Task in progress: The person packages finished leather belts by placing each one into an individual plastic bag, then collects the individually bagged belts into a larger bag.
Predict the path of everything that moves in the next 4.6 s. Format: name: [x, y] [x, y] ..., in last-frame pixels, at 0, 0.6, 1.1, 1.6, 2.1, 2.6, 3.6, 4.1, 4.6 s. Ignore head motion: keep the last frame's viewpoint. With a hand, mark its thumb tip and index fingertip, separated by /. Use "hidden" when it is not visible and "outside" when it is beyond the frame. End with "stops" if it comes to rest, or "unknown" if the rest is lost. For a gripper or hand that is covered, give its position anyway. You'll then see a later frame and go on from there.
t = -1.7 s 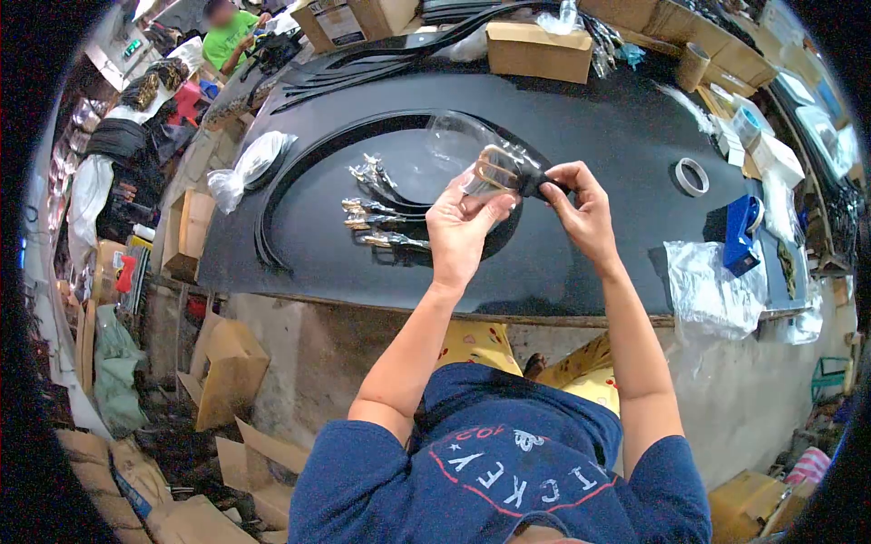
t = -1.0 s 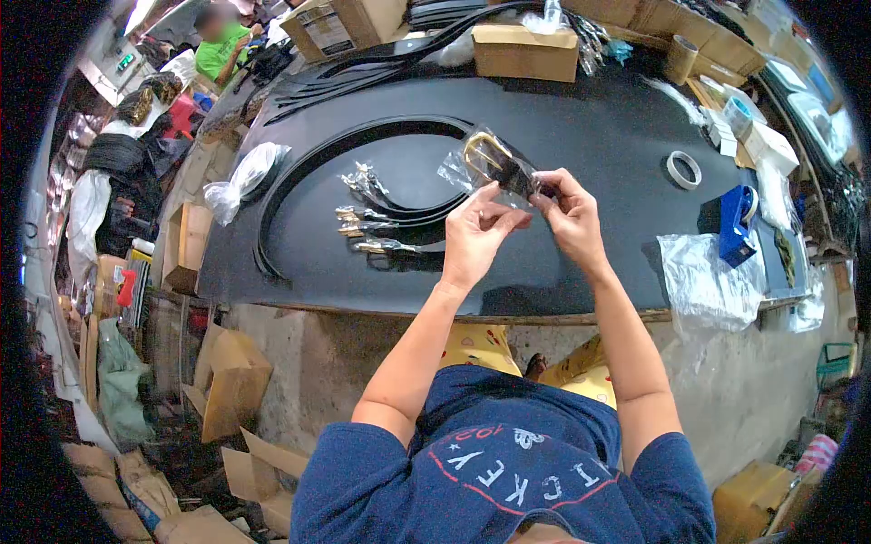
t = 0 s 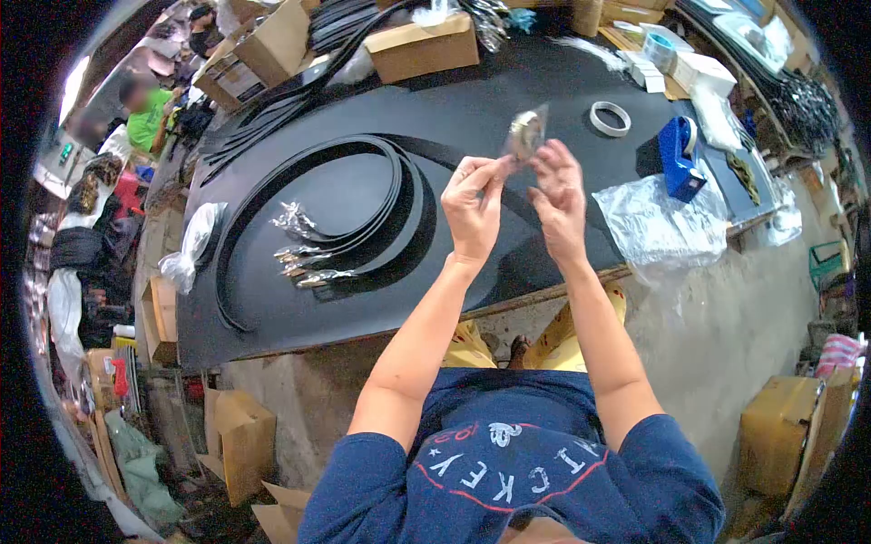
black belt with gold buckle: [514, 166] [491, 174] [483, 170] [468, 167] [466, 162] [467, 153] [458, 147] [464, 149] [471, 165]
small clear plastic sleeve: [527, 133] [569, 209] [566, 205] [567, 206] [585, 203] [593, 178] [599, 163] [598, 158] [594, 176]
left hand: [504, 173]/[508, 160] [549, 211]/[558, 205] [555, 194]/[556, 189] [546, 198]/[548, 189] [546, 189]/[545, 180] [549, 173]/[550, 163] [547, 160]/[547, 152] [551, 157]/[553, 149] [553, 175]/[555, 169]
right hand: [529, 189]/[547, 148] [578, 229]/[576, 219] [580, 208]/[589, 211] [576, 208]/[579, 196] [627, 187]/[635, 171] [698, 167]/[697, 173] [695, 192]/[690, 194] [682, 196]/[676, 199] [605, 209]/[601, 205]

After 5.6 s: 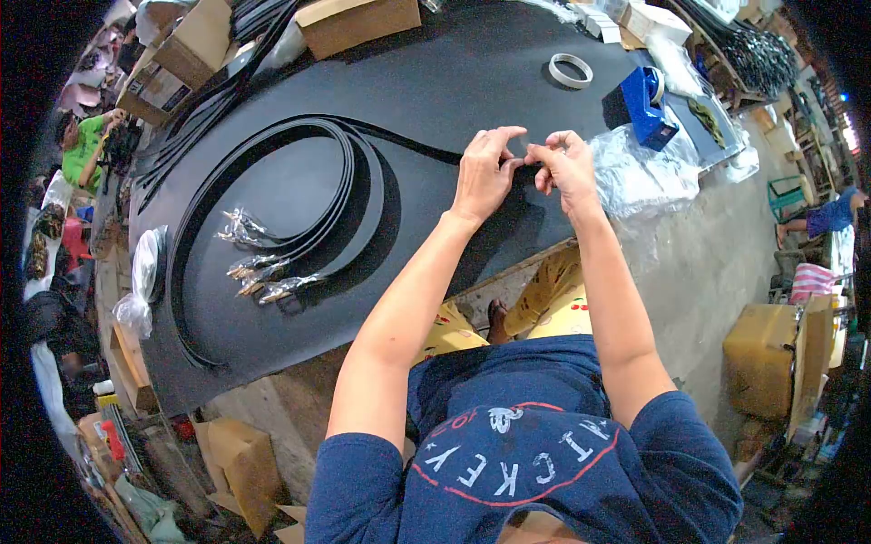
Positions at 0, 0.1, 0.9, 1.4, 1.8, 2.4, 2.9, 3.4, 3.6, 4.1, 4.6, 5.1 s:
black belt with gold buckle: [438, 154] [437, 153] [443, 151] [440, 150] [440, 149] [440, 144] [404, 126] [394, 193] [377, 191] [335, 211] [318, 253] [331, 253]
small clear plastic sleeve: [524, 155] [523, 154] [531, 159] [531, 160] [536, 157] [533, 156] [511, 183] [390, 309] [374, 317] [301, 335] [261, 331] [257, 322]
bunch of black belts: [278, 224] [278, 224] [278, 224] [278, 224] [278, 224] [278, 224] [278, 224] [278, 224] [269, 226] [260, 239] [247, 252] [251, 245]
left hand: [516, 160]/[520, 135] [515, 158]/[523, 136] [519, 158]/[522, 149] [523, 166]/[521, 151] [529, 158]/[519, 151] [522, 155]/[522, 147] [491, 179]/[501, 154] [260, 238]/[252, 206] [265, 250]/[259, 219] [267, 241]/[264, 222] [263, 239]/[259, 222] [256, 238]/[258, 224]
right hand: [532, 143]/[546, 140] [531, 143]/[545, 140] [533, 165]/[543, 163] [533, 162]/[541, 156] [533, 163]/[546, 155] [542, 161]/[545, 148] [509, 187]/[510, 150] [421, 280]/[404, 268] [408, 279]/[383, 276] [326, 318]/[316, 315] [274, 318]/[263, 310] [277, 309]/[255, 300]

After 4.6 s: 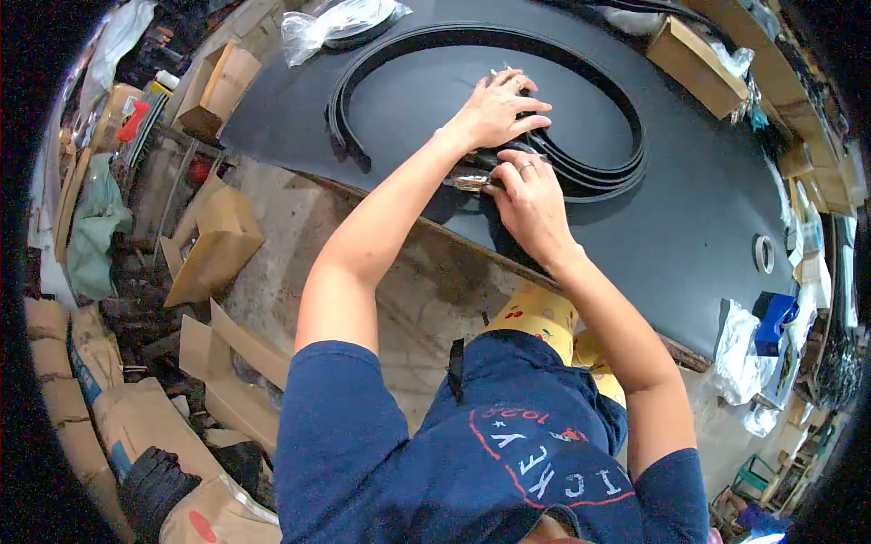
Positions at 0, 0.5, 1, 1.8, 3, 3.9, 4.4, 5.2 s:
small clear plastic sleeve: [470, 181] [470, 170] [473, 154] hidden hidden hidden hidden hidden
bunch of black belts: [487, 109] [495, 109] [494, 106] [493, 107] [492, 103] [561, 146] [596, 171] [580, 149]
left hand: [541, 123]/[546, 108] [540, 117]/[543, 109] [526, 88]/[532, 88] [524, 86]/[531, 88] [474, 48]/[518, 93] [631, 280]/[652, 228] [702, 220]/[708, 211] [688, 202]/[696, 183]
right hand: [494, 186]/[499, 171] [499, 182]/[498, 155] [502, 165]/[507, 137] [507, 166]/[511, 135] [496, 140]/[503, 117] [635, 282]/[674, 222] [664, 299]/[691, 260] [671, 296]/[696, 259]

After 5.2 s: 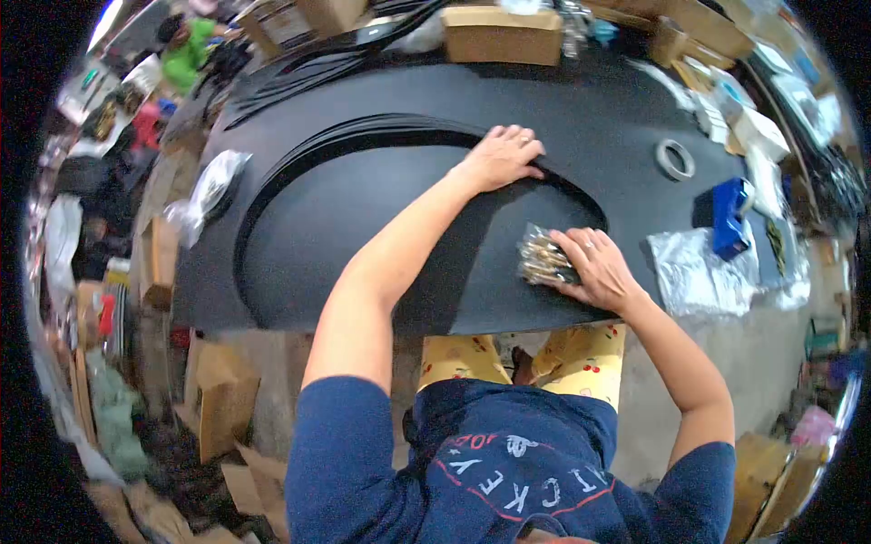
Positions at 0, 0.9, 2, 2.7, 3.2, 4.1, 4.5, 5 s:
bunch of black belts: [422, 193] [438, 195] [452, 192] [475, 184] [489, 180] [537, 181] [531, 185] [530, 184]
left hand: [537, 176]/[536, 152] [528, 158]/[518, 141] [524, 175]/[522, 169] [471, 150]/[481, 134] [481, 169]/[473, 136] [513, 156]/[502, 137] [515, 152]/[501, 132] [523, 198]/[457, 170]
right hand: [556, 283]/[556, 234] [532, 196]/[558, 146] [553, 201]/[516, 201] [494, 173]/[496, 145] [490, 159]/[491, 120] [521, 142]/[504, 119] [530, 150]/[542, 129] [555, 157]/[578, 152]

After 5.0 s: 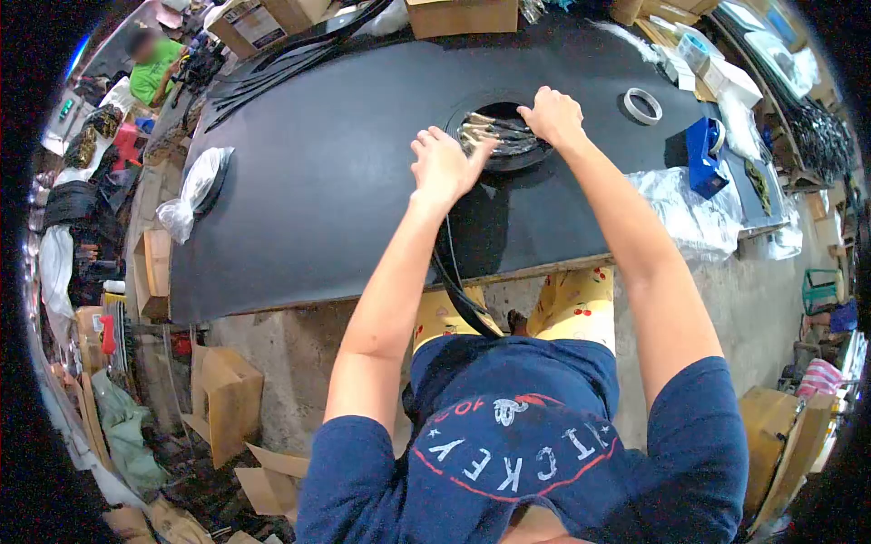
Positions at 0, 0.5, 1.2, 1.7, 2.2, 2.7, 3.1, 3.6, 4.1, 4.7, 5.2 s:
bunch of black belts: [498, 136] [509, 144] [510, 160] [514, 162] [512, 164] [517, 176] [519, 185] [517, 189] [514, 178] [504, 178] [511, 188]
large clear plastic bag: [687, 215] [687, 215] [687, 215] [687, 215] [687, 215] [687, 215] [687, 215] [687, 215] [687, 215] [722, 218] [709, 220]
left hand: [491, 147]/[427, 130] [487, 162]/[446, 117] [466, 157]/[471, 112] [468, 156]/[458, 118] [508, 180]/[446, 139] [505, 181]/[496, 103] [507, 178]/[497, 116] [475, 107]/[447, 101] [717, 219]/[683, 159] [712, 184]/[694, 145] [681, 178]/[659, 172]
right hand: [520, 110]/[543, 103] [542, 136]/[570, 147] [545, 144]/[533, 104] [523, 136]/[536, 116] [530, 140]/[546, 126] [545, 169]/[555, 110] [505, 188]/[487, 105] [504, 191]/[483, 119] [501, 188]/[484, 131] [498, 191]/[478, 139] [496, 155]/[485, 137]

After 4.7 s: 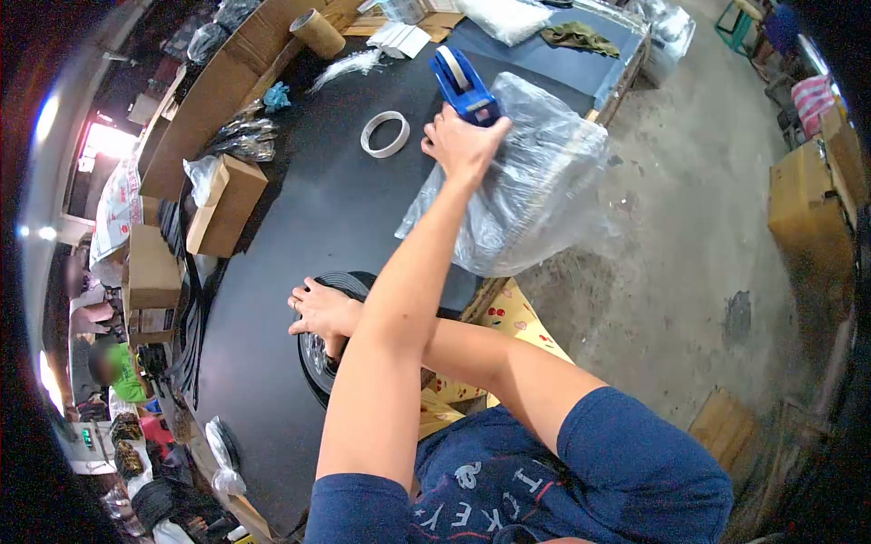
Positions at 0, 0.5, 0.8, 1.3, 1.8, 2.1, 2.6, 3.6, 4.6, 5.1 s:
bunch of black belts: [338, 337] [347, 341] [369, 346] [349, 344] [341, 354] [343, 347] [356, 351] [301, 478] [306, 409] [312, 383]
large clear plastic bag: [524, 177] [532, 173] [504, 162] [349, 252] [279, 281] [242, 330] [232, 342] [231, 419] [274, 412] [300, 402]
left hand: [505, 126]/[454, 109] [469, 162]/[450, 176] [395, 104]/[413, 103] [221, 233]/[245, 225] [225, 342]/[218, 340] [195, 318]/[185, 318] [270, 327]/[253, 320] [249, 458]/[256, 454] [313, 338]/[302, 333] [359, 472]/[276, 444]
right hand: [340, 353]/[296, 333] [311, 338]/[298, 328] [312, 327]/[287, 309] [340, 356]/[290, 332] [336, 356]/[285, 331] [341, 351]/[298, 328] [351, 350]/[299, 333] [304, 474]/[255, 458] [322, 418]/[283, 397] [308, 391]/[266, 369]

